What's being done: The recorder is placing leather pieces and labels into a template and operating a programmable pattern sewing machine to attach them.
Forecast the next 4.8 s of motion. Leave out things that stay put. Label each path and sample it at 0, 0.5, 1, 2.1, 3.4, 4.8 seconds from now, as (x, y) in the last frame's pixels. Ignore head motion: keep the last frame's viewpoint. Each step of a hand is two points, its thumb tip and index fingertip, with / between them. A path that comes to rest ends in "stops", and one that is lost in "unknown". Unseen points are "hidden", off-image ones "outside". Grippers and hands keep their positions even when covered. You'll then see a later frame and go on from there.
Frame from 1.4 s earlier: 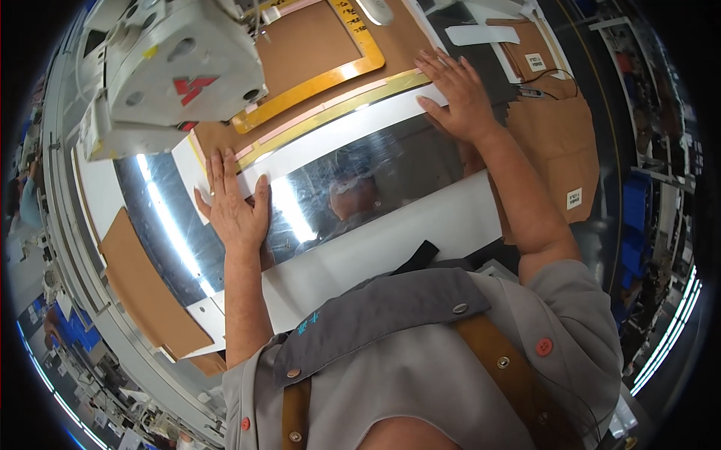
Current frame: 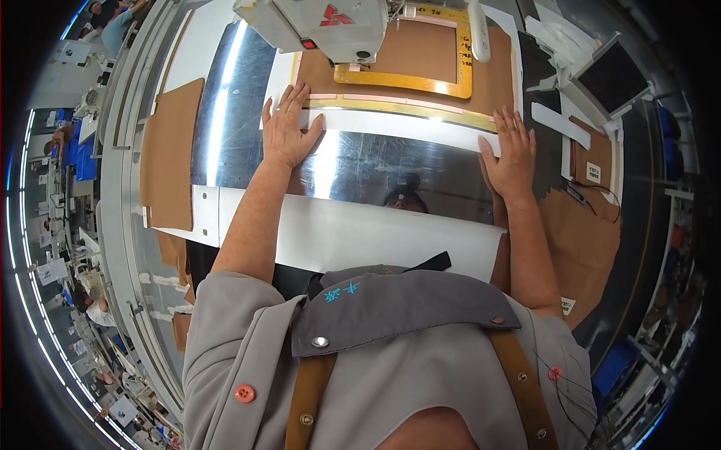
brown leather pocket piece with white label: (591, 157) (591, 157) (591, 157) (557, 195) (384, 177) (432, 150)
white flexible strip: (561, 124) (561, 124) (559, 124) (556, 127) (531, 152) (552, 108)
white template board with brown leather panel: (399, 71) (405, 69) (413, 72) stops
left hand: (317, 116)/(307, 87) (316, 117)/(307, 88) (303, 115)/(290, 86) (433, 164)/(432, 160) (345, 157)/(351, 158) (376, 152)/(380, 154)
right hand: (483, 139)/(497, 112) (482, 139)/(497, 113) (570, 138)/(579, 135) (575, 166)/(579, 172) (548, 165)/(544, 151) (427, 102)/(431, 103)

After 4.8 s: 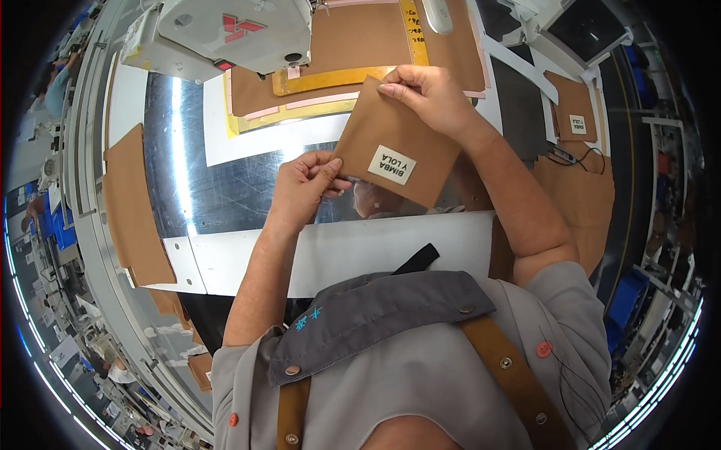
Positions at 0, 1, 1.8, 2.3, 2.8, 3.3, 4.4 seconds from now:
brown leather pocket piece with white label: (399, 143) (356, 55) (345, 48) (342, 51) (342, 49) (343, 51) (333, 57)
left hand: (337, 160)/(342, 159) (319, 88)/(326, 99) (321, 105)/(308, 88) (312, 106)/(303, 75) (310, 105)/(300, 78) (316, 105)/(305, 79) (317, 106)/(311, 79)
right hand: (382, 90)/(386, 90) (320, 21)/(324, 14) (313, 12)/(319, 7) (309, 15)/(316, 6) (309, 16)/(313, 6) (305, 18)/(318, 11) (308, 17)/(310, 8)

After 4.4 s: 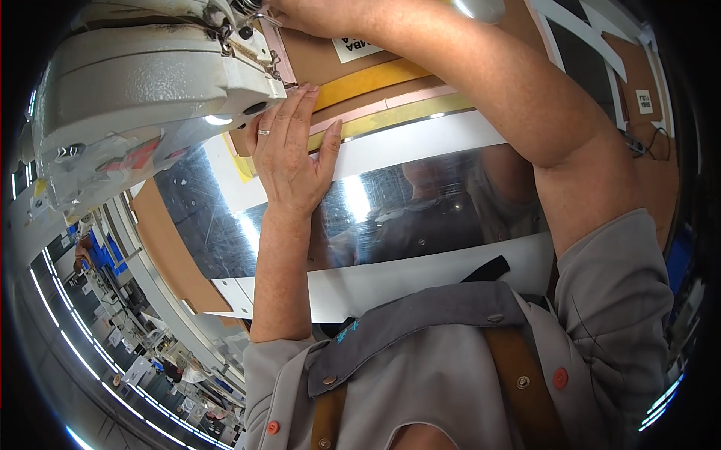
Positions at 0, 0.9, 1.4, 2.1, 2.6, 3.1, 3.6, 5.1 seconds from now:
brown leather pocket piece with white label: (336, 52) (350, 50) (359, 36) (359, 34) (359, 34) (349, 46) (360, 42) (352, 30)
left hand: (333, 122)/(315, 90) (337, 123)/(309, 86) (326, 124)/(305, 92) (326, 122)/(304, 89) (326, 118)/(305, 88) (330, 118)/(308, 88) (327, 117)/(305, 89) (368, 113)/(325, 78)
right hand: (286, 8)/outside (336, 84)/(321, 67) (295, 50)/(279, 20) (292, 48)/(279, 17) (297, 56)/(278, 15) (289, 32)/(278, 19) (295, 53)/(281, 18) (314, 66)/(288, 12)

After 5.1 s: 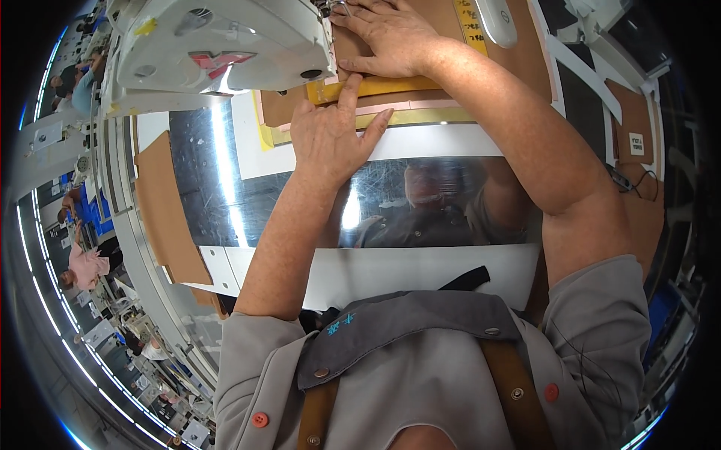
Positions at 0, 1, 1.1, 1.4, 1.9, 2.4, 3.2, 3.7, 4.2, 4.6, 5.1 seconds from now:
left hand: (387, 111)/(357, 74) (389, 107)/(353, 73) (391, 108)/(355, 73) (385, 107)/(349, 73) (390, 123)/(356, 86) (392, 141)/(366, 102) (408, 190)/(376, 136) (408, 209)/(380, 156) (409, 218)/(383, 168) (370, 137)/(370, 117) (362, 117)/(368, 81)
right hand: (349, 63)/(337, 12) (345, 57)/(338, 12) (345, 56)/(338, 12) (341, 51)/(338, 12) (343, 54)/(338, 17) (355, 62)/(342, 32) (363, 88)/(347, 58) (364, 109)/(353, 76) (368, 123)/(352, 86) (368, 124)/(351, 87) (392, 124)/(383, 84)

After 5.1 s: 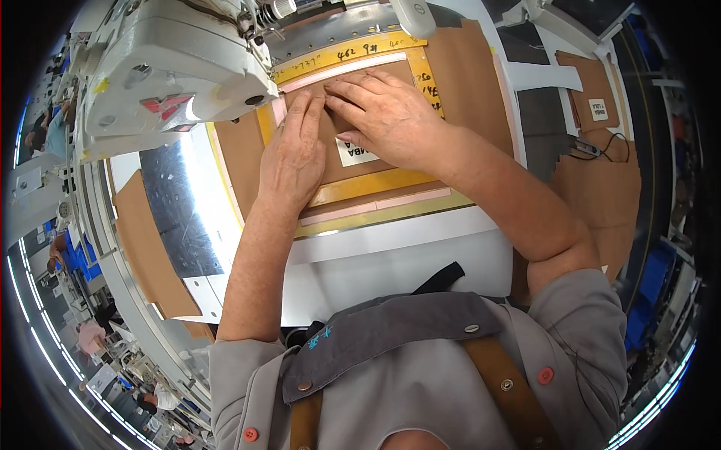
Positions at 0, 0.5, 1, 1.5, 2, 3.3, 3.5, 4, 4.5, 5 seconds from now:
left hand: (315, 133)/(316, 97) (345, 138)/(324, 95) (349, 134)/(334, 93) (371, 126)/(376, 81) (367, 126)/(371, 84) (338, 136)/(308, 103) (336, 137)/(310, 103) (321, 138)/(296, 107) (301, 142)/(277, 106) (302, 142)/(275, 103)
right hand: (344, 136)/(330, 99) (380, 126)/(388, 82) (379, 127)/(394, 81) (384, 123)/(388, 81) (377, 123)/(377, 88) (368, 125)/(358, 89) (371, 126)/(356, 88) (355, 128)/(347, 88) (341, 132)/(333, 90) (330, 132)/(325, 92)

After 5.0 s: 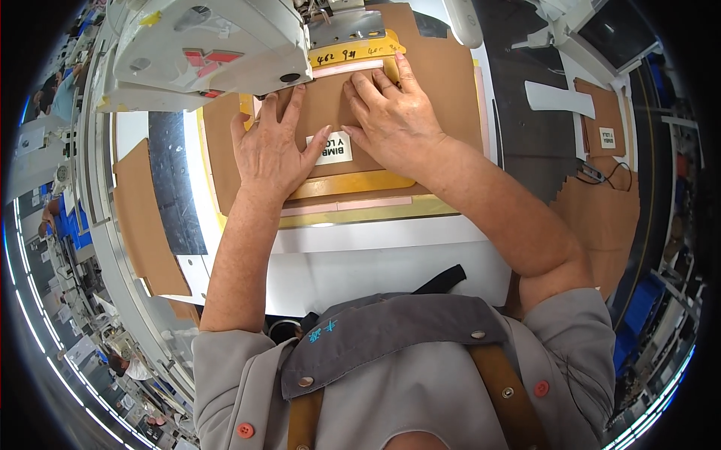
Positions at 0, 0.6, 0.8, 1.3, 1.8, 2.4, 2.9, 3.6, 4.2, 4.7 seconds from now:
left hand: (321, 130)/(300, 87) (310, 131)/(294, 89) (305, 132)/(285, 92) (324, 138)/(321, 103) (322, 140)/(318, 103) (325, 139)/(320, 101) (324, 137)/(318, 96) (323, 138)/(319, 96) (318, 117)/(320, 90) (316, 129)/(320, 101)
right hand: (350, 124)/(352, 83) (340, 128)/(343, 85) (338, 128)/(345, 85) (333, 131)/(337, 96) (335, 130)/(330, 94) (349, 181)/(338, 170) (351, 190)/(338, 173) (348, 186)/(340, 173) (342, 168)/(337, 153) (341, 155)/(335, 128)

